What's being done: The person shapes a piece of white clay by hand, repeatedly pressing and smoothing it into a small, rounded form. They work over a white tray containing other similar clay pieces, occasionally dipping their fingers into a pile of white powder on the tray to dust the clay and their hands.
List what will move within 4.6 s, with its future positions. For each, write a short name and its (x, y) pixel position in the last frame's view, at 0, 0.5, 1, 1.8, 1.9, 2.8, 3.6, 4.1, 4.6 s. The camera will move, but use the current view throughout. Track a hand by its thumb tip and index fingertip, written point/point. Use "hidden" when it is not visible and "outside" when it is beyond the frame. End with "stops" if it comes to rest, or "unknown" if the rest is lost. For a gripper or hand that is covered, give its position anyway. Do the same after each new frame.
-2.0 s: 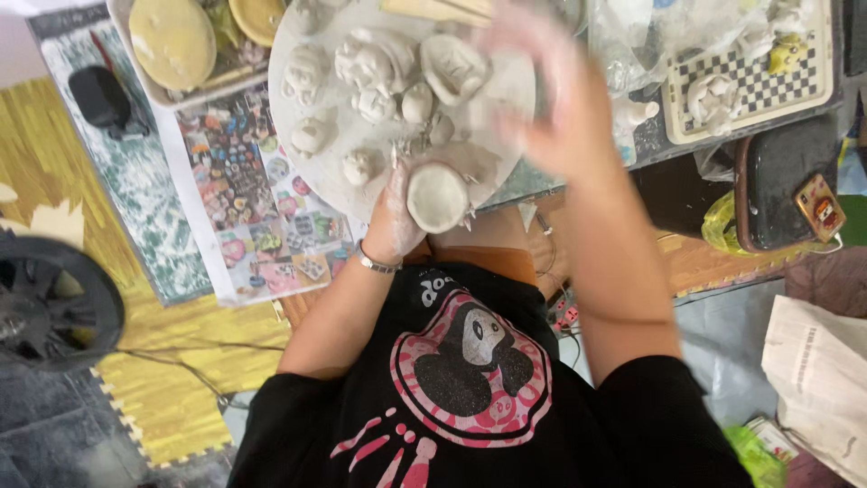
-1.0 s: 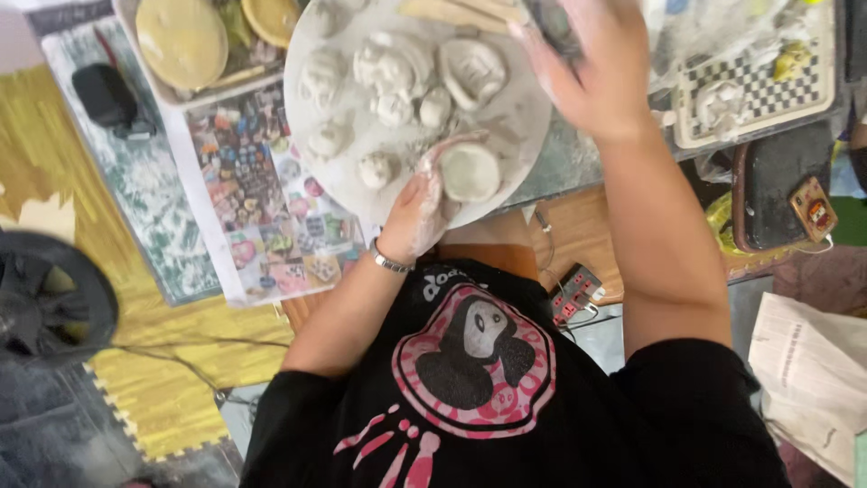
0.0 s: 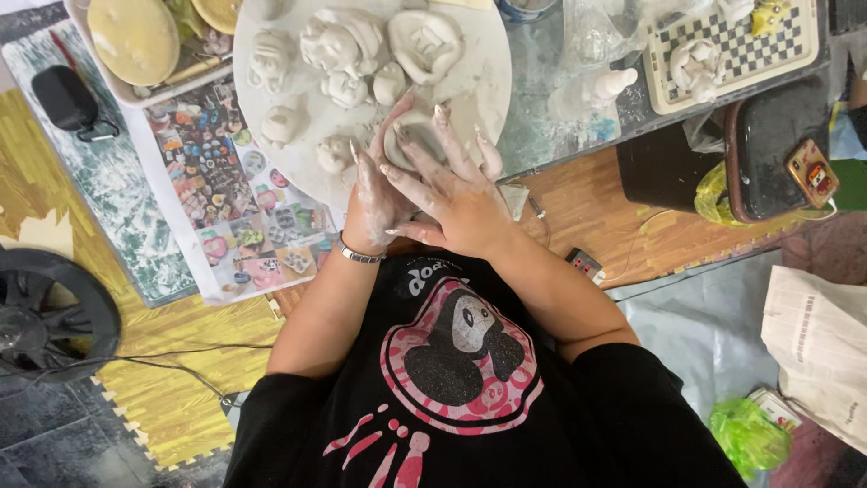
small white clay pinch bowl: (412, 140) (414, 137) (421, 148) (423, 153) (429, 154) (428, 149) (422, 167) (417, 163) (435, 143)
left hand: (353, 153)/(412, 97) (363, 145)/(412, 97) (387, 144)/(420, 114) (376, 142)/(413, 116) (374, 138)/(416, 118) (399, 154)/(415, 140) (383, 138)/(420, 137) (382, 137)/(415, 135) (401, 143)/(420, 131)
right hand: (386, 230)/(378, 165) (424, 209)/(422, 159) (403, 163)/(401, 123) (406, 159)/(401, 132) (405, 150)/(407, 132) (438, 134)/(413, 111) (453, 151)/(457, 119) (458, 185)/(459, 145) (405, 188)/(460, 85)

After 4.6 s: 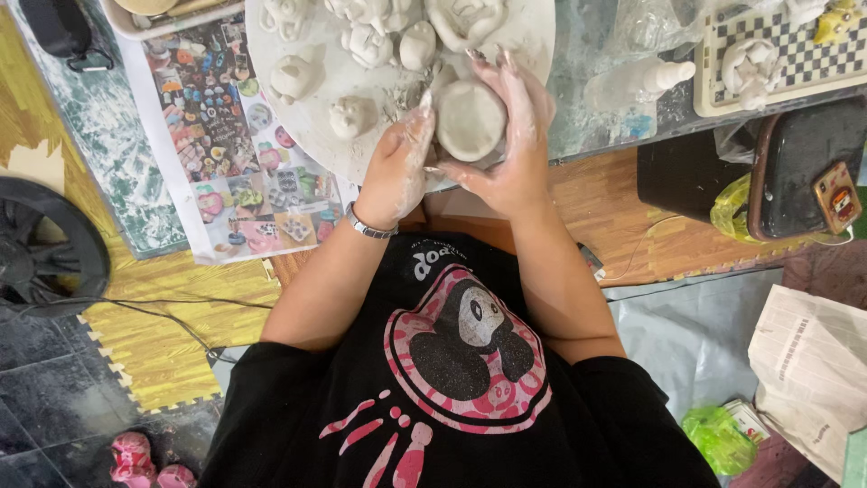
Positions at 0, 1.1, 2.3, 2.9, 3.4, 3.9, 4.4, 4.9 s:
small white clay pinch bowl: (469, 119) (468, 140) (466, 125) (458, 120) (463, 124) (463, 128) (459, 122) (474, 132)
left hand: (430, 115)/(451, 104) (436, 118)/(457, 116) (448, 110)/(452, 95) (456, 118)/(449, 76) (455, 124)/(455, 93) (451, 115)/(455, 97) (422, 111)/(441, 100) (438, 119)/(454, 127)
right hand: (431, 167)/(511, 59) (451, 178)/(469, 86) (443, 147)/(473, 74) (450, 138)/(466, 72) (442, 148)/(471, 81) (435, 149)/(465, 76) (452, 152)/(472, 66) (525, 122)/(474, 65)

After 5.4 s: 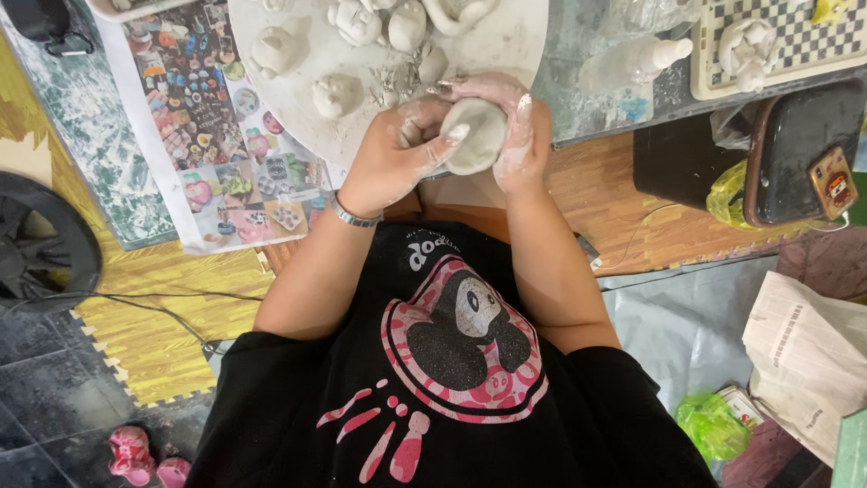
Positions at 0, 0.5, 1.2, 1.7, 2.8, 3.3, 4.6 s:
small white clay pinch bowl: (473, 136) (465, 141) (478, 132) (477, 134) (457, 132) (453, 138) (474, 121)
left hand: (454, 136)/(464, 126) (452, 127)/(457, 131) (458, 161)/(469, 119) (452, 145)/(463, 124) (457, 130)/(456, 106) (447, 124)/(448, 108) (445, 141)/(453, 102)
right hand: (534, 91)/(454, 84) (514, 110)/(455, 81) (535, 76)/(465, 82) (527, 79)/(462, 84) (497, 106)/(450, 71) (443, 204)/(442, 89) (482, 111)/(467, 68)

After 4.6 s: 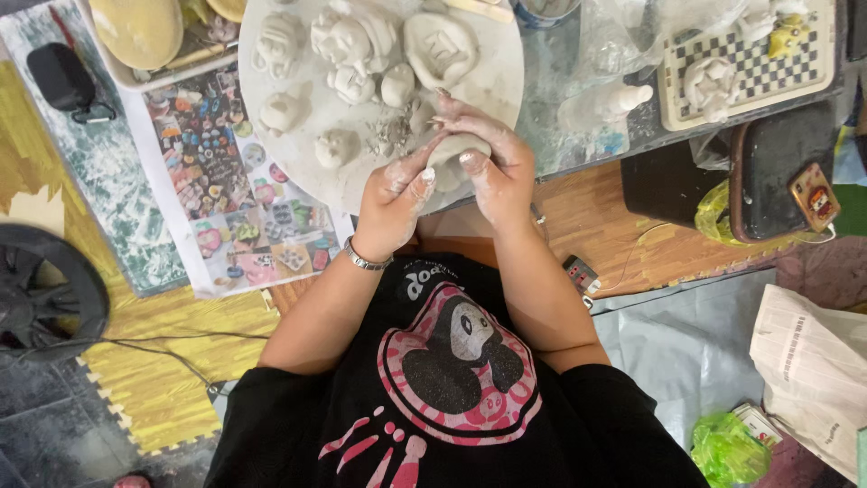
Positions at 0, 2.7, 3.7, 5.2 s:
small white clay pinch bowl: (457, 160) (459, 143) (438, 139) (460, 154)
left hand: (432, 178)/(439, 143) (416, 149)/(430, 133) (395, 141)/(420, 117) (422, 164)/(443, 132)
right hand: (461, 153)/(447, 115) outside (410, 202)/(414, 147) (449, 143)/(456, 123)

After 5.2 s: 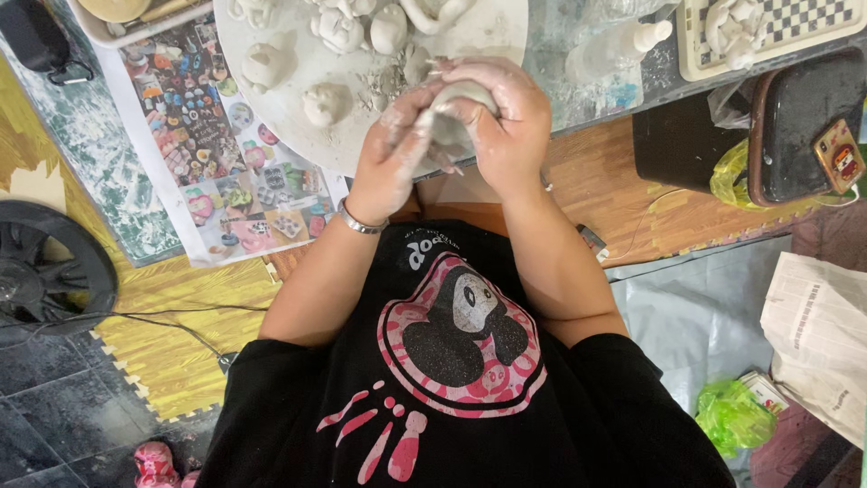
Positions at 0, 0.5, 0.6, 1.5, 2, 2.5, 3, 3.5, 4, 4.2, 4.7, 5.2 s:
small white clay pinch bowl: (461, 114) (481, 105) (481, 106) (457, 128) (454, 144) (462, 125) (449, 133) (440, 108) (412, 116) (412, 113) (416, 127) (416, 135)
left hand: (418, 126)/(442, 90) (445, 131)/(452, 102) (445, 133)/(450, 106) (414, 113)/(442, 102) (412, 117)/(438, 103) (416, 110)/(446, 105) (410, 110)/(429, 110) (421, 91)/(431, 80) (403, 95)/(394, 79) (406, 96)/(397, 80) (421, 110)/(413, 94) (428, 113)/(417, 98)
right hand: (448, 101)/(456, 78) (483, 78)/(491, 50) (465, 81)/(489, 54) (468, 112)/(479, 79) (474, 134)/(478, 82) (501, 130)/(509, 32) (427, 194)/(428, 79) (407, 164)/(437, 55) (380, 148)/(402, 50) (394, 148)/(407, 61) (394, 160)/(407, 72) (393, 165)/(403, 68)

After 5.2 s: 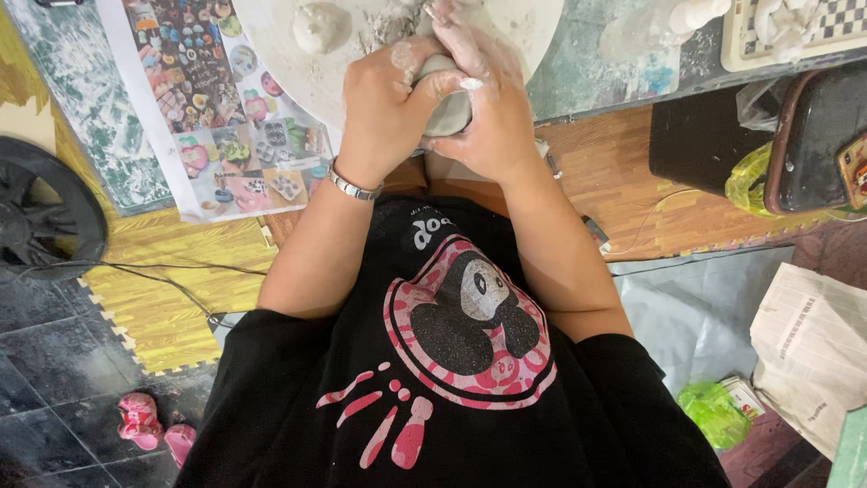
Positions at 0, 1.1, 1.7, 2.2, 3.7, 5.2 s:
left hand: (459, 73)/(448, 54) (426, 70)/(439, 70) (390, 55)/(454, 48) (419, 60)/(473, 49) (436, 74)/(471, 77) (428, 68)/(474, 60)
right hand: (412, 130)/(439, 17) (416, 152)/(427, 51) (404, 158)/(446, 28) (415, 188)/(457, 131) (401, 186)/(457, 128) (403, 180)/(442, 159)

